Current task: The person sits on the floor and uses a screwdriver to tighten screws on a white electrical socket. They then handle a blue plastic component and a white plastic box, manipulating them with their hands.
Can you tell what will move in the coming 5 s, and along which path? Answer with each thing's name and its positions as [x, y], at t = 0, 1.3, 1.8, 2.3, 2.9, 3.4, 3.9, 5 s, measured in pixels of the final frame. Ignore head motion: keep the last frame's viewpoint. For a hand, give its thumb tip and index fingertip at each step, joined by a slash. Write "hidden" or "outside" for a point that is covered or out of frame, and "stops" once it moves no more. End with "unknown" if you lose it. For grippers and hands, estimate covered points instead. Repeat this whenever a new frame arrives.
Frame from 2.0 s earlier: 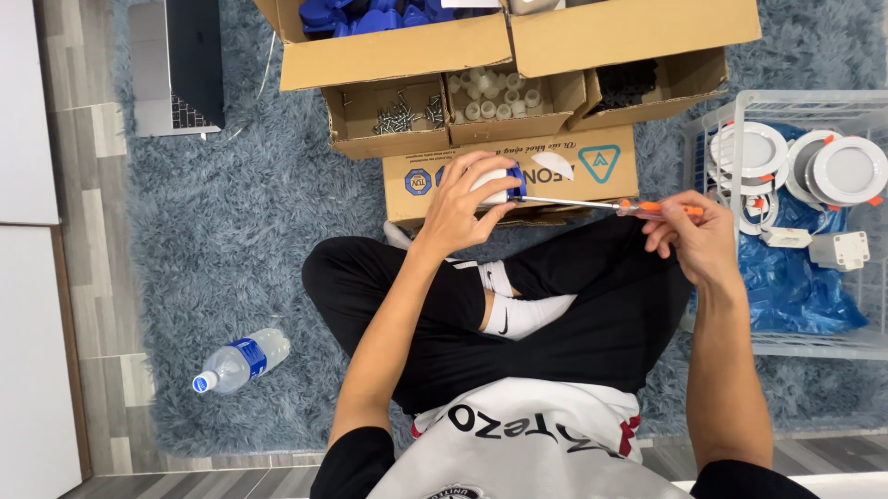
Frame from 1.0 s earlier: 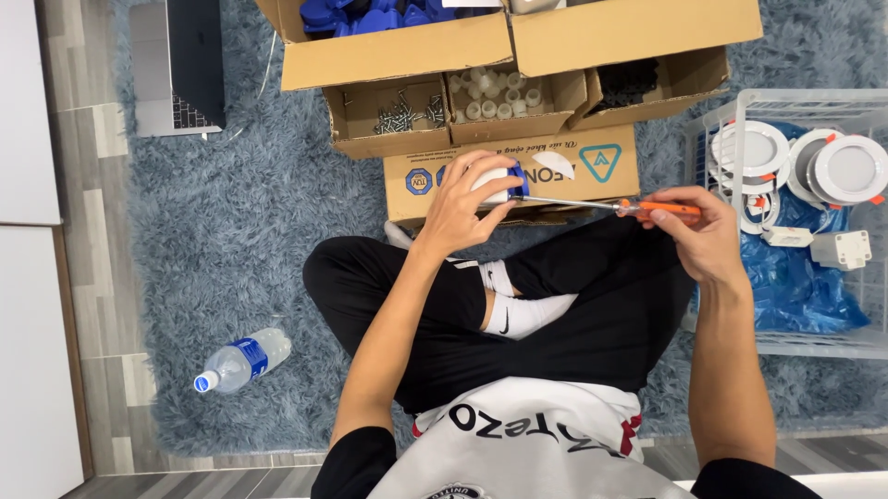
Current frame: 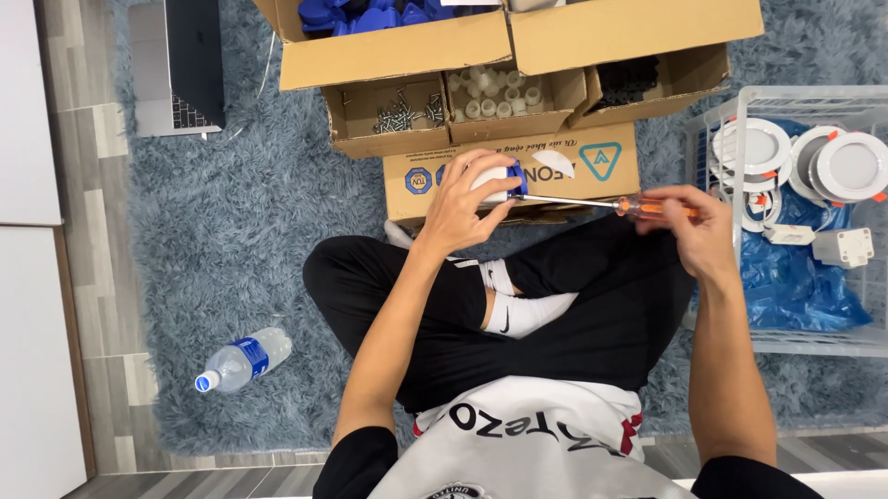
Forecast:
orange-handled screwdriver: [616, 205] [615, 202] [616, 201] [619, 206] [632, 206] [640, 185] [608, 166] [587, 165]
white plastic socket box: [490, 184] [490, 184] [489, 183] [489, 182] [494, 184] [491, 184] [492, 184] [471, 177]
blue socket with flip lid: [516, 180] [516, 178] [517, 179] [517, 179] [518, 180] [518, 182] [518, 183] [493, 179]
small metal screw: [513, 195] [511, 195] [511, 196] [512, 195] [519, 192] [451, 119] hidden hidden
left hand: [514, 199]/[519, 184] [509, 197]/[517, 184] [508, 196]/[517, 184] [511, 195]/[518, 184] [521, 193]/[524, 187] [446, 124]/[445, 120] [512, 190]/[500, 157] [506, 206]/[506, 159]
right hand: [662, 196]/[646, 195] [661, 200]/[648, 188] [653, 216]/[662, 192] [663, 208]/[660, 198] [675, 217]/[677, 209] [679, 196]/[685, 182] [645, 176]/[650, 160] [560, 200]/[570, 184]

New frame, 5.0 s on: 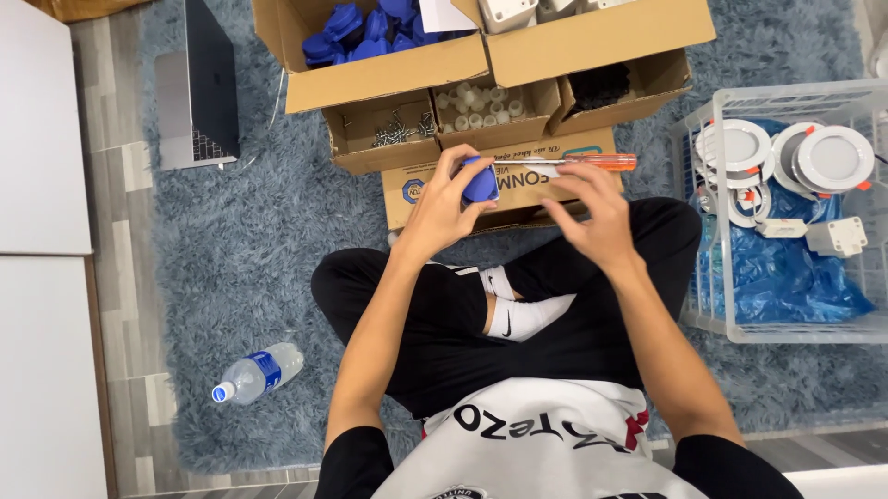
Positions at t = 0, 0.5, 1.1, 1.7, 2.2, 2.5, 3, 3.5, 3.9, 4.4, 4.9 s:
orange-handled screwdriver: [566, 162] [566, 162] [566, 162] [566, 162] [566, 162] [562, 161] [587, 225] [573, 260] [574, 262] [563, 268] [558, 273]
white plastic socket box: [459, 180] [480, 181] stops
blue socket with flip lid: [479, 180] [498, 217] [494, 239] [449, 247] [453, 255] [459, 254] [457, 253] [465, 259] stops
black rubber gasket: hidden hidden [506, 241] [608, 87] hidden hidden hidden hidden hidden hidden hidden
left hand: [494, 206]/[491, 163] [516, 256]/[503, 205] [511, 266]/[491, 231] [464, 273]/[440, 237] [428, 259]/[449, 231] [430, 249]/[457, 228] [425, 242]/[458, 232] [433, 251]/[467, 240] [447, 241]/[476, 243] stops
right hand: [544, 198]/[551, 182] [518, 201]/[508, 185] [523, 225]/[516, 221] [652, 84]/[659, 67] [553, 177]/[554, 164] [541, 160]/[542, 159] [585, 223]/[569, 220] [566, 253]/[536, 254] [556, 261]/[528, 258] [552, 259]/[527, 260] [544, 268]/[520, 265]

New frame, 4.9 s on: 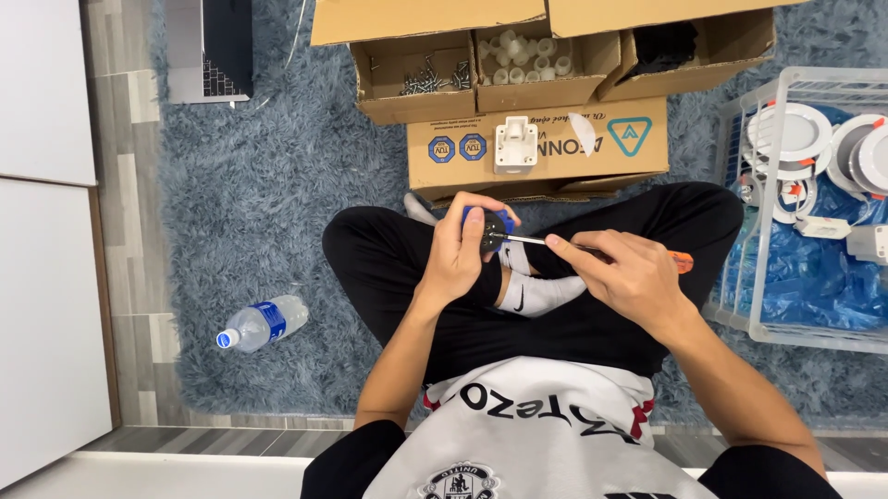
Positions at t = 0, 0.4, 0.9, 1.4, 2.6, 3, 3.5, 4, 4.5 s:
orange-handled screwdriver: [597, 251] [596, 251] [614, 252] [604, 254] [593, 236] [566, 261] [561, 266] [568, 276] [609, 225]
blue socket with flip lid: [493, 229] [492, 227] [488, 215] [488, 215] [479, 206] [499, 219] [519, 232] [523, 246] [524, 252]
left hand: [477, 209]/[502, 211] [475, 201]/[502, 207] [471, 196]/[495, 189] [463, 189]/[494, 189] [451, 196]/[476, 185] [511, 235]/[500, 198] [498, 222]/[525, 203] [489, 217]/[528, 226] [500, 217]/[531, 237]
right hand: [577, 244]/[551, 239] [576, 240]/[548, 239] [602, 241]/[564, 237] [589, 237]/[551, 236] [573, 229]/[564, 213] [533, 251]/[547, 216] [518, 253]/[529, 220] [528, 257]/[537, 231] [579, 214]/[578, 259]

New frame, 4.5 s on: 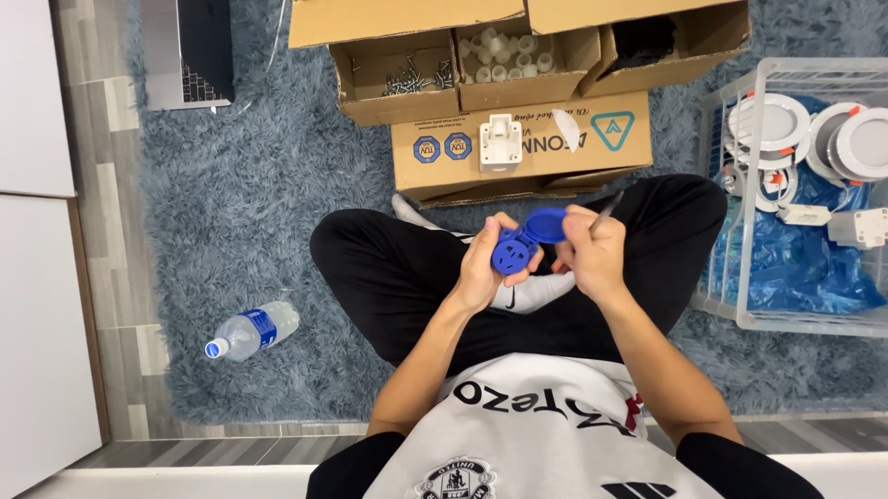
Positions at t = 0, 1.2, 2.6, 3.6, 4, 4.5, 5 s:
orange-handled screwdriver: [599, 222] [576, 281] [599, 249] [588, 261] [584, 265] [571, 261] [662, 232]
blue socket with flip lid: [516, 251] [520, 256] [533, 240] [524, 235] [519, 234] [465, 225] [423, 167]
left hand: [490, 217]/[522, 237] [493, 227]/[527, 242] [539, 261]/[535, 220] [535, 269]/[520, 200] [516, 249]/[514, 206] [475, 223]/[466, 210] [397, 173]/[429, 128]
right hand: [569, 212]/[569, 257] [520, 285]/[539, 237] [558, 242]/[544, 211] [544, 246]/[544, 218] [540, 248]/[536, 222] [543, 242]/[545, 224] [640, 219]/[652, 210]

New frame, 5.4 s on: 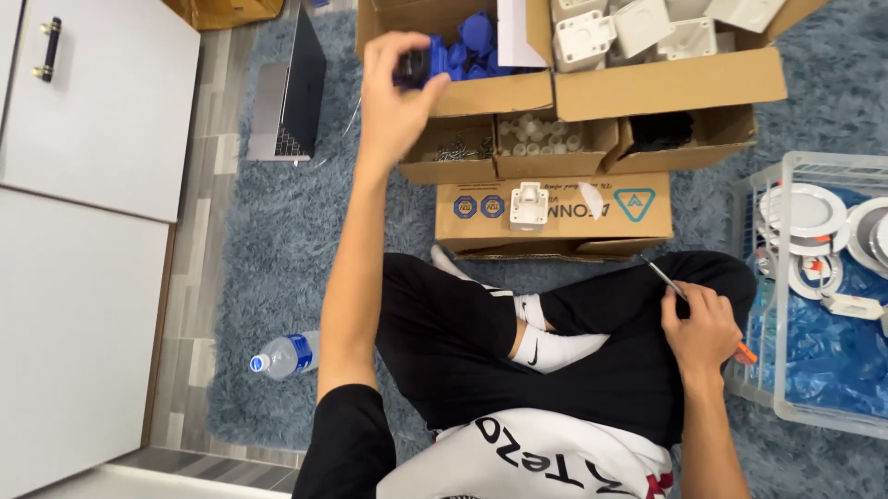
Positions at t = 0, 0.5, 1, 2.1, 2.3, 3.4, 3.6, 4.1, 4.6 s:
orange-handled screwdriver: [698, 308] [692, 305] [674, 264] [616, 210] stops
white plastic socket box: [529, 205] [529, 205] [532, 209] [542, 261] [546, 271] [540, 278] [546, 277] [550, 272] [555, 278]
left hand: [443, 80]/[429, 45] [482, 72]/[477, 50] [561, 234]/[525, 180] [545, 292]/[530, 234] [551, 300]/[533, 245] [511, 280]/[537, 248] [540, 309]/[530, 241] [547, 302]/[522, 237] [548, 300]/[555, 283]
right hand: [679, 285]/[677, 285] [679, 284]/[676, 285] [652, 248]/[654, 246] [582, 276]/[578, 224] [545, 300]/[572, 238] [546, 308]/[569, 259] [557, 324]/[582, 261] [563, 295]/[564, 283] [555, 302]/[575, 243]

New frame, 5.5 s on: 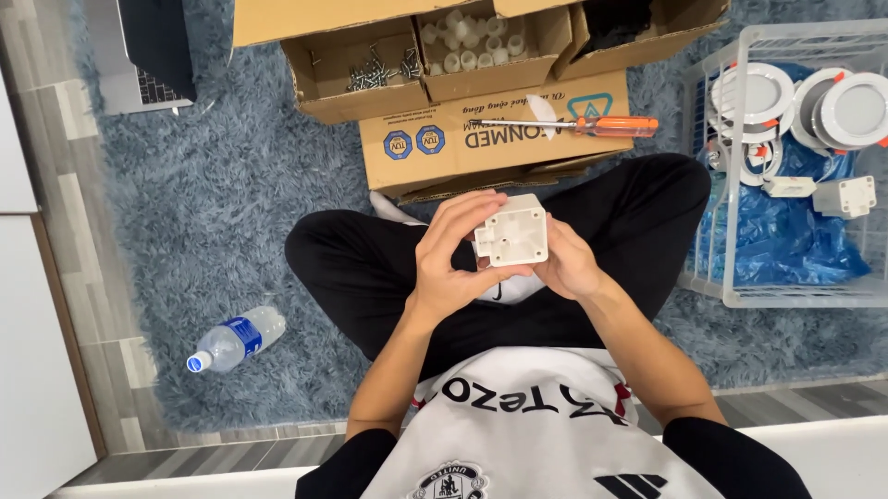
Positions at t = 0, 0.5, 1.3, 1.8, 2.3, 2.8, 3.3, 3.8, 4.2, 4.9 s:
white plastic socket box: [513, 233] [462, 181] [468, 145] [474, 150] [478, 156] stops
white paper scrap: [542, 114] [542, 114] [521, 135] [528, 147] [511, 147] hidden hidden hidden hidden hidden
left hand: [532, 262]/[497, 201] [480, 200]/[444, 159] [482, 168]/[452, 122] [486, 168]/[457, 125] [490, 173]/[462, 131] [492, 173]/[465, 134] [491, 171]/[463, 131] stops
right hand: [540, 211]/[498, 231] [527, 188]/[524, 162] [545, 152]/[534, 148] [541, 152]/[540, 141] [523, 149]/[520, 139] [477, 141]/[470, 142] stops

